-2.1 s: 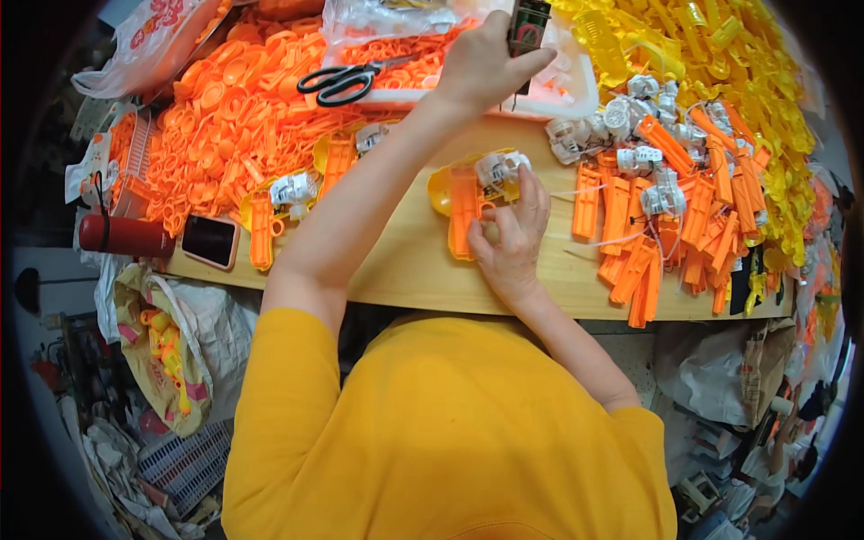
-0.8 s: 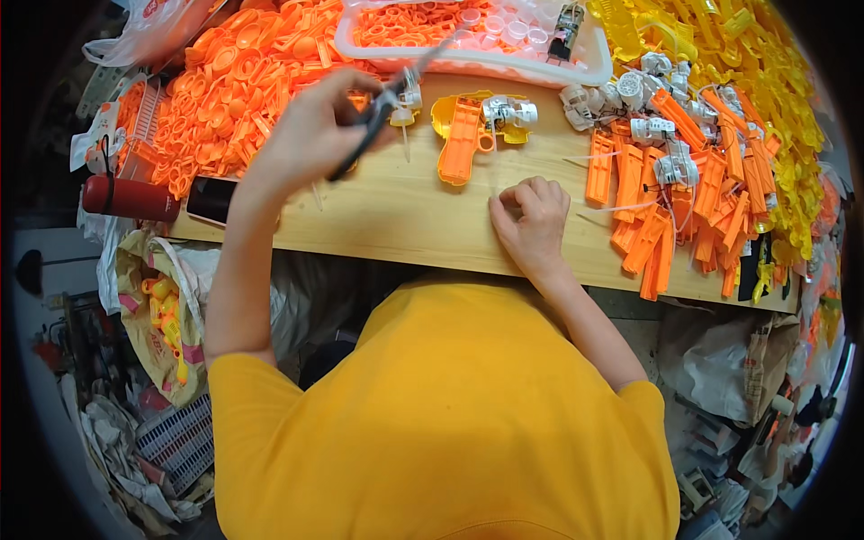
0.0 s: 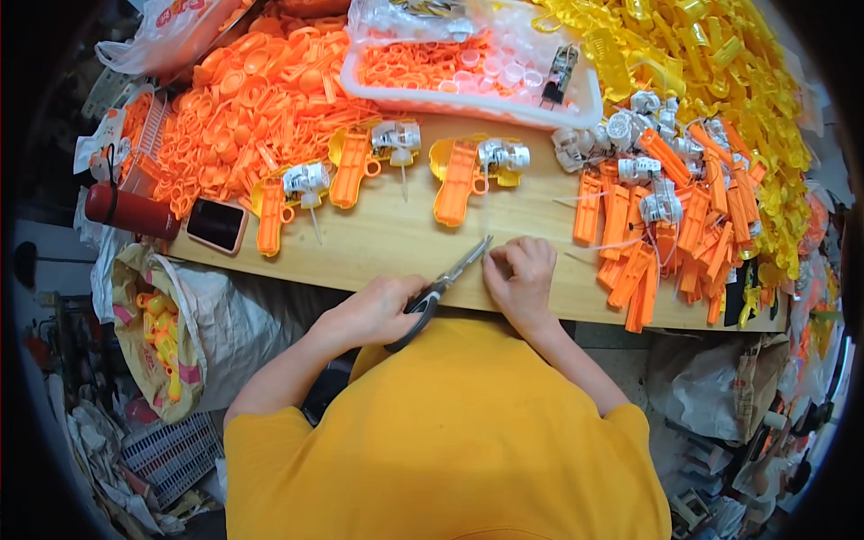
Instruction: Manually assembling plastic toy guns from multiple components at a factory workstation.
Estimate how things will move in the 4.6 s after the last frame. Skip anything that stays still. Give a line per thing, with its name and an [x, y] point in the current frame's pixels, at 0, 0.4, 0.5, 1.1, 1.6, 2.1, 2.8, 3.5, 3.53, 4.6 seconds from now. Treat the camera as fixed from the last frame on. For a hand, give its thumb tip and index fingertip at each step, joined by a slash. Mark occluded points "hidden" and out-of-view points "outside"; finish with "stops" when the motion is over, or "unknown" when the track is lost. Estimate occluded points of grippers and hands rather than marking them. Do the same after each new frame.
black-handled scissors: [437, 290] [373, 138] [381, 88] [380, 74] stops
yellow toy gun body with orange grip and white motor: [473, 167] [473, 167] [473, 167] [473, 167] [478, 189] [480, 180] stops
small translucent round cap: hidden hidden hidden hidden [528, 136] [529, 191] [524, 200] hidden hidden [495, 202]
left hand: [426, 316]/[430, 292] [374, 160]/[372, 131] [374, 108]/[366, 91] [492, 206]/[495, 201] [505, 191]/[511, 180] [513, 192]/[510, 185] [514, 198]/[513, 194] [508, 221]/[517, 193] [505, 223]/[516, 194] [499, 218]/[501, 193]
right hand: [492, 258]/[499, 261] [515, 140]/[520, 134] [513, 86]/[515, 79] [495, 64]/[506, 60] [548, 129]/[534, 132] [548, 192]/[536, 170] [535, 205]/[531, 184] [513, 210]/[522, 194] [512, 210]/[518, 197] [543, 200]/[533, 161]

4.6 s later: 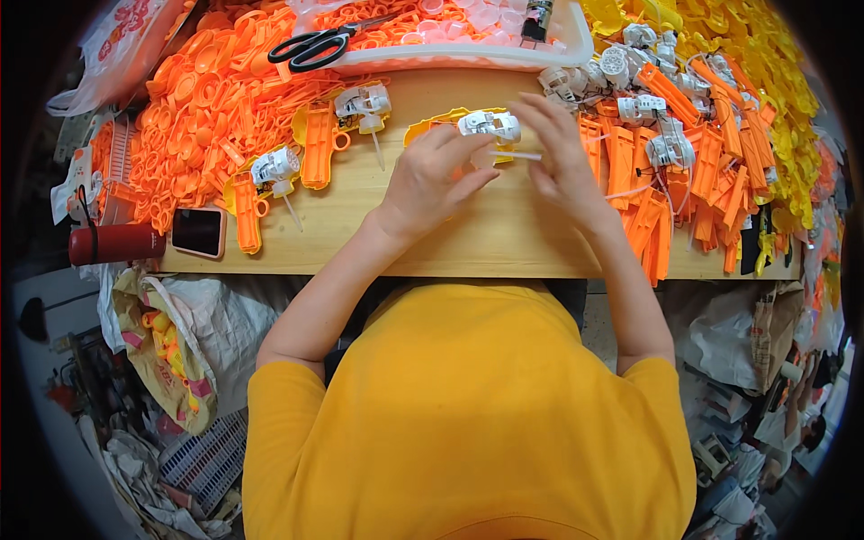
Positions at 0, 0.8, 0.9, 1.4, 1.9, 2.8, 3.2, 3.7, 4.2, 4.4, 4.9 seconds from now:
yellow toy gun body with orange grip and white motor: [464, 134] [461, 139] [462, 139] [459, 142] [460, 145] [455, 145] [456, 148] [458, 147] [450, 144] [456, 138] [473, 143]
small translucent round cap: [482, 158] [497, 141] [502, 142] [500, 145] [500, 147] [499, 150] [498, 148] [500, 148] hidden hidden hidden
left hand: [489, 176]/[488, 148] [492, 143]/[496, 128] [495, 143]/[499, 127] [489, 145]/[494, 134] [491, 158]/[498, 149] [490, 146]/[495, 138] [490, 142]/[496, 131] [490, 154]/[500, 142] [486, 181]/[495, 167] [490, 180]/[503, 166] [505, 190]/[518, 173]
right hand: [538, 150]/[520, 108] [508, 148]/[482, 112] [507, 148]/[481, 111] [507, 151]/[486, 122] [508, 149]/[480, 121] [510, 142]/[486, 124] [505, 147]/[485, 119] [507, 146]/[483, 119] [515, 153]/[489, 120] [591, 24]/[592, 7] outside

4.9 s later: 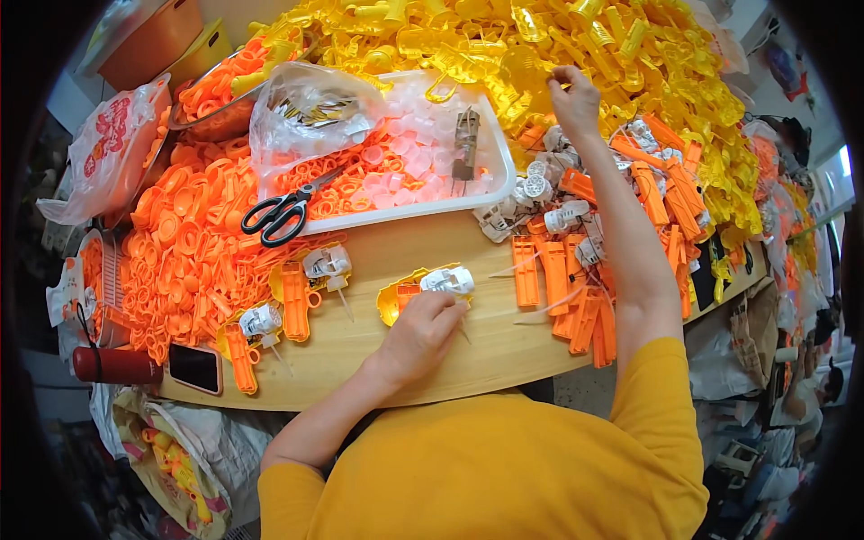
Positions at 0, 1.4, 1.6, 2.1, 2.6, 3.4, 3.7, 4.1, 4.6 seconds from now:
yellow toy gun body with orange grip and white motor: [423, 290] [421, 301] [425, 303] [425, 304] [439, 316] [449, 340] [450, 339] [462, 297] [463, 324]
yellow toy gun shell half: [532, 74] [428, 284] [433, 285] [433, 284] [446, 301] [453, 324] [454, 323] [472, 288] [472, 325]
left hand: [456, 323]/[464, 308] [426, 309]/[410, 268] [429, 309]/[414, 269] [430, 310]/[416, 269] [441, 331]/[429, 286] [369, 284]/[410, 283] [368, 286]/[414, 293] [427, 332]/[425, 302] [406, 296]/[406, 278]
right hand: [549, 80]/[550, 75] [490, 285]/[484, 274] [487, 286]/[479, 274] [483, 284]/[477, 274] [460, 293]/[461, 274] [457, 358]/[491, 308] [465, 352]/[495, 305] [502, 273]/[479, 273] [459, 341]/[455, 298]

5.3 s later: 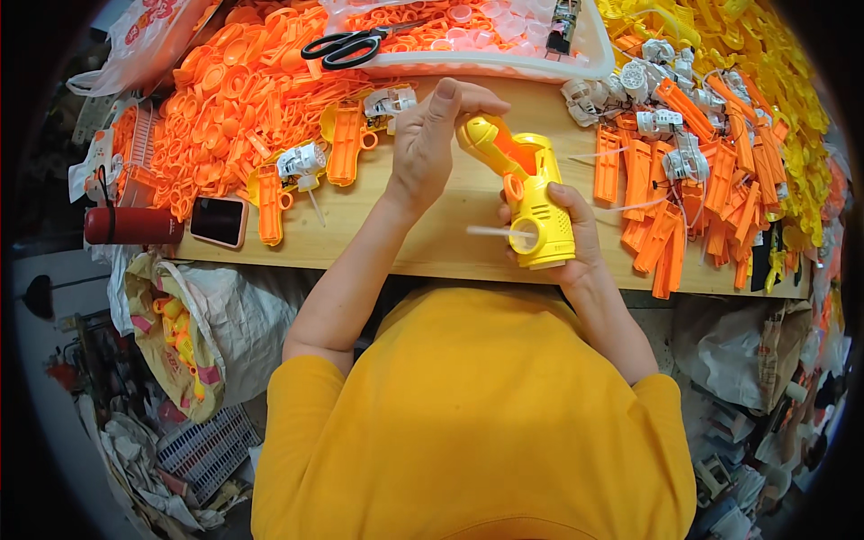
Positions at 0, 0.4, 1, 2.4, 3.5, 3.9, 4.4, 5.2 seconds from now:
yellow toy gun body with orange grip and white motor: [529, 193] [512, 218] [519, 196] [573, 186] [496, 199] [487, 184] [483, 191] [480, 224]
yellow toy gun shell half: [543, 201] [525, 215] [526, 186] [580, 181] [494, 199] [487, 184] [483, 191] [479, 218]
orange nozzle ring: hidden hidden hidden [441, 197] [386, 169] [433, 198] [425, 203] [443, 176]
left hand: [444, 85]/[500, 114] [454, 84]/[478, 148] [388, 104]/[429, 141] [441, 192]/[435, 158] [419, 170]/[418, 140] [466, 199]/[449, 180] [467, 206]/[442, 193] [447, 121]/[454, 131]
right hand: [555, 181]/[509, 182] [536, 188]/[475, 218] [493, 229]/[541, 159] [571, 179]/[579, 144] [484, 229]/[489, 129] [485, 212]/[485, 123] [477, 217]/[473, 132] [459, 242]/[464, 176]

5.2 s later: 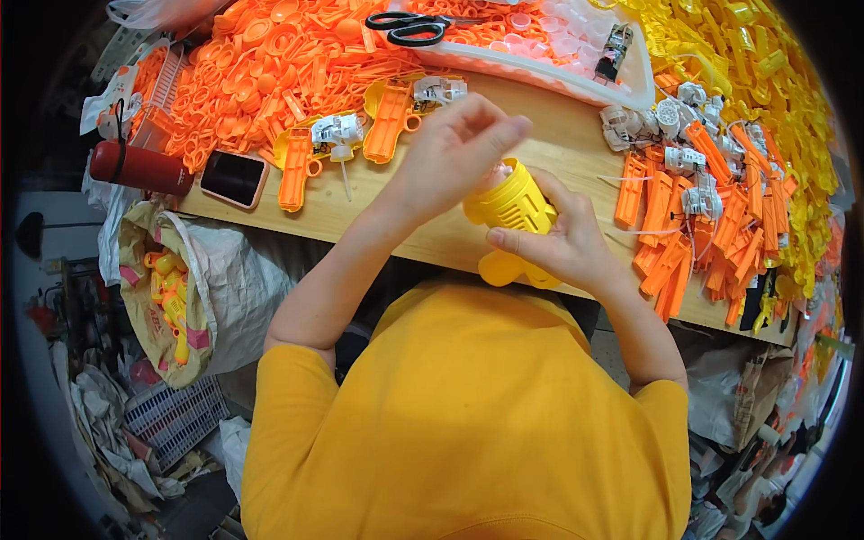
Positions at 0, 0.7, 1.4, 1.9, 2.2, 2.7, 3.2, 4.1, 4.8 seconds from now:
yellow toy gun body with orange grip and white motor: [516, 224] [507, 246] [497, 279] [484, 188] [476, 221] [492, 188] [489, 185] [479, 192] [471, 192]
yellow toy gun shell half: [516, 219] [507, 239] [498, 274] [483, 183] [481, 226] [499, 194] [495, 190] [485, 198] [476, 200]
orange nozzle ring: [491, 171] [491, 201] [478, 259] hidden hidden hidden hidden hidden hidden
left hand: [507, 120]/[508, 131] [513, 173]/[506, 185] [496, 228]/[520, 223] [443, 102]/[467, 121] [440, 105]/[445, 115] [293, 38]/[280, 32] outside [311, 35]/[306, 23] [294, 16]/[293, 18]
right hand: [495, 238]/[506, 176] [484, 254]/[487, 211] [477, 297]/[480, 247] [519, 167]/[497, 138] [482, 256]/[485, 175] [475, 215]/[498, 153] [473, 212]/[495, 150] [464, 220]/[486, 156] [453, 222]/[482, 154]

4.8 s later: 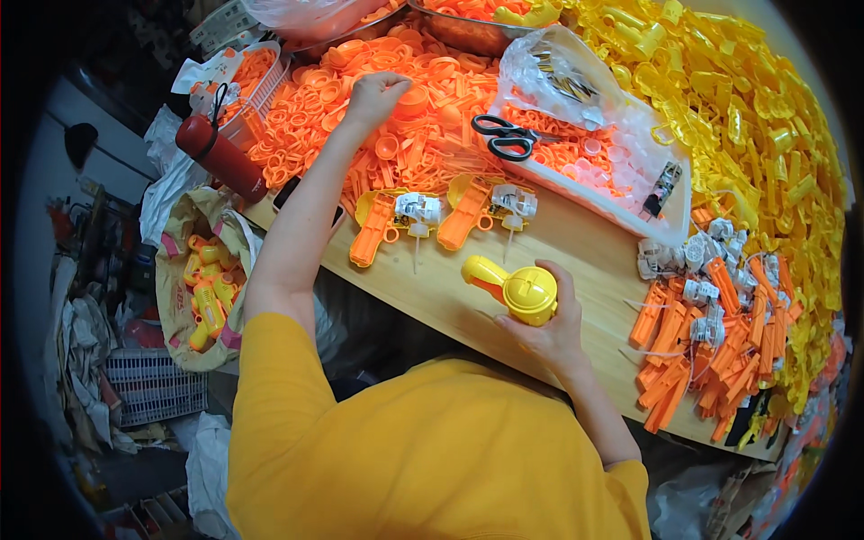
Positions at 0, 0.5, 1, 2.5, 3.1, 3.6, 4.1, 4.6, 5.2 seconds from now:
yellow toy gun body with orange grip and white motor: [521, 294] [522, 305] [513, 312] [531, 282] [532, 315] [543, 307] [543, 308] [552, 296] [514, 325]
yellow toy gun shell half: [524, 302] [524, 309] [516, 320] [534, 291] [536, 323] [547, 312] [549, 312] [558, 297] [517, 323]
orange nozzle ring: hidden hidden hidden hidden [525, 376] [529, 359] [525, 351] [551, 342] [542, 358]
orange domed end cap: [400, 86] [521, 291] hidden [551, 264] [550, 274] [571, 265] [570, 269] hidden hidden
small orange grip cap: hidden hidden hidden [450, 153] [491, 267] [510, 248] [515, 246] [505, 250] [446, 309]
small orange sight piece: hidden hidden hidden hidden hidden hidden hidden [414, 127] [541, 294]
left hand: [407, 82]/[405, 82] [561, 233]/[539, 248] [555, 269]/[539, 272] [448, 145]/[449, 167] [506, 232]/[505, 254] [473, 165]/[470, 162] [465, 159]/[464, 157] [414, 135]/[411, 125] [536, 290]/[538, 288]
right hand: [500, 315]/[539, 266] [490, 304]/[523, 264] [481, 321]/[509, 282] [517, 284]/[545, 254] [532, 297]/[524, 280] [573, 270]/[542, 270] [580, 279]/[549, 273] [586, 280]/[552, 273] [567, 268]/[498, 292]

